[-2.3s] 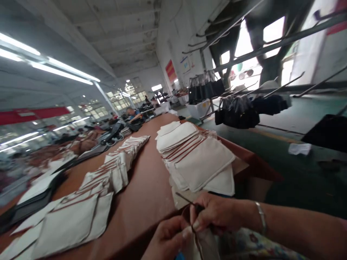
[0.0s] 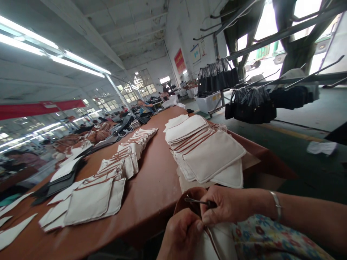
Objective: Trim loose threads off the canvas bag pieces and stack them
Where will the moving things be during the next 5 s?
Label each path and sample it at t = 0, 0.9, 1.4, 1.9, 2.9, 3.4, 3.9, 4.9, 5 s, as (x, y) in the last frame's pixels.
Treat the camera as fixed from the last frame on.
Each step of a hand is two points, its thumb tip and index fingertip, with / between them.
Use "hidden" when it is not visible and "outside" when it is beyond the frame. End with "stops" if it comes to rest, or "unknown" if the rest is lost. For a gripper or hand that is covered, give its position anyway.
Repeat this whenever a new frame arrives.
dark metal thread snips: (200, 202) (187, 178) (166, 120) (223, 117) (197, 135) (192, 156) (196, 178) (193, 203) (194, 195)
cream canvas bag piece with brown trim: (213, 240) (193, 209) (154, 149) (176, 120) stops
cream canvas bag piece with brown trim: (214, 155) (214, 155) (214, 155) (214, 155) (203, 150) (202, 167) (199, 205) (196, 244) (198, 242)
right hand: (204, 225)/(214, 224) (185, 209)/(184, 197) (162, 130)/(164, 130) (217, 122)/(217, 125) (197, 141)/(198, 142) (199, 173)/(183, 167) (194, 198)/(194, 196) (198, 222)/(199, 224) (199, 218)/(198, 218)

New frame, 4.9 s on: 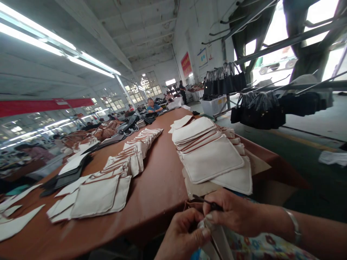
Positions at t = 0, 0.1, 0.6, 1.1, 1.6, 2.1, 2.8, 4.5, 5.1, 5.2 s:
dark metal thread snips: (205, 202) (206, 195) (209, 194) (212, 193) (218, 193) (224, 193) (224, 192) (204, 190) (207, 191) (207, 198)
cream canvas bag piece with brown trim: (214, 242) (216, 240) (228, 229) (241, 225) (237, 230) (246, 235) (232, 234) (227, 241) (230, 244) (231, 243)
left hand: (209, 233)/(207, 234) (210, 231)/(209, 234) (216, 221)/(212, 231) (219, 218)/(218, 227) (211, 208)/(216, 233) (222, 224)/(216, 240) (202, 237)/(198, 247) (216, 241)/(212, 237) (219, 226)/(216, 233) (217, 223)/(216, 233)
right hand: (211, 222)/(212, 224) (212, 218)/(210, 218) (218, 227)/(216, 219) (224, 218)/(219, 215) (230, 226)/(231, 233) (227, 220)/(223, 219) (225, 213)/(227, 215) (206, 210)/(204, 208) (218, 228)/(214, 213) (221, 230)/(219, 221)

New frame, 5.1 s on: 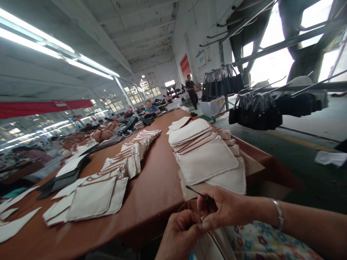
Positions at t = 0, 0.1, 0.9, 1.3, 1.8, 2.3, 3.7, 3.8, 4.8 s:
dark metal thread snips: (197, 193) (197, 200) (227, 253) (205, 207) (180, 198) (178, 114) (207, 132) (205, 133) (190, 198)
cream canvas bag piece with brown trim: (213, 244) (213, 244) (212, 248) (214, 243) (186, 216) (158, 140) (180, 121) stops
cream canvas bag piece with brown trim: (208, 160) (208, 160) (208, 160) (208, 160) (208, 160) (208, 160) (206, 164) (205, 167) (193, 247)
left hand: (207, 227)/(204, 235) (206, 224)/(205, 234) (208, 224)/(202, 239) (210, 227)/(206, 241) unknown
right hand: (205, 229)/(203, 214) (208, 231)/(207, 222) (219, 235)/(218, 239) (211, 231)/(216, 229) (184, 226)/(182, 212) (172, 121)/(174, 124) (206, 136)/(207, 137) (206, 139)/(206, 140) (194, 228)/(194, 226)

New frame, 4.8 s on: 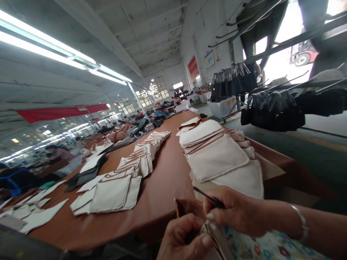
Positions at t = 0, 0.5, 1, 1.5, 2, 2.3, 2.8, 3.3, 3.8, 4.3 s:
dark metal thread snips: (207, 196) (202, 197) (209, 204) (236, 252) (218, 210) (229, 206) (207, 189) (210, 182) (207, 211) (212, 204)
cream canvas bag piece with brown trim: (214, 240) (214, 245) (219, 244) (223, 248) (236, 243) (240, 243) (244, 238) (210, 238) (222, 251) (223, 246)
right hand: (212, 224)/(212, 223) (207, 225)/(206, 222) (220, 232)/(217, 230) (234, 242)/(232, 245) (228, 234)/(229, 236) (227, 234)/(233, 232) (210, 206)/(205, 205) (214, 203)/(212, 201) (217, 246)/(210, 225) (219, 227)/(218, 227)

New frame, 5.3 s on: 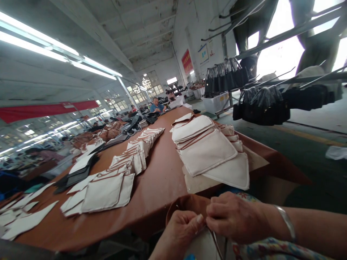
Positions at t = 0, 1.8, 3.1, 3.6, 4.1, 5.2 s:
dark metal thread snips: (226, 247) hidden (203, 127) (192, 138) (190, 179) (202, 221)
cream canvas bag piece with brown trim: (206, 242) (166, 132) (184, 119) stops
cream canvas bag piece with brown trim: (207, 152) (207, 152) hidden hidden (189, 216) (194, 238)
left hand: (205, 218)/(197, 235) (177, 160)/(174, 153) unknown
right hand: (216, 229)/(211, 230) (177, 116)/(178, 119) (206, 132)/(207, 131) (197, 146)/(193, 145) (198, 204)/(187, 198) (204, 223)/(200, 224)

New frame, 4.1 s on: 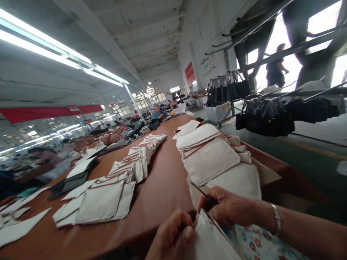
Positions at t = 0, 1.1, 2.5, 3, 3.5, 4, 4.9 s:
dark metal thread snips: (203, 192) (220, 244) (217, 218) (224, 251) outside (220, 233) (194, 225)
cream canvas bag piece with brown trim: (209, 238) outside outside outside outside outside outside
left hand: (194, 231)/(189, 240) (212, 252)/(207, 254) (226, 249)/(225, 259) (225, 245)/(221, 259) (228, 252)/outside (222, 256)/outside (216, 220)/(216, 232)
right hand: (213, 222)/(199, 214) (223, 247)/(218, 248) (228, 254)/(225, 240) (240, 251)/(233, 251) outside/(233, 257) (234, 256)/(243, 256) (209, 246)/(195, 219)

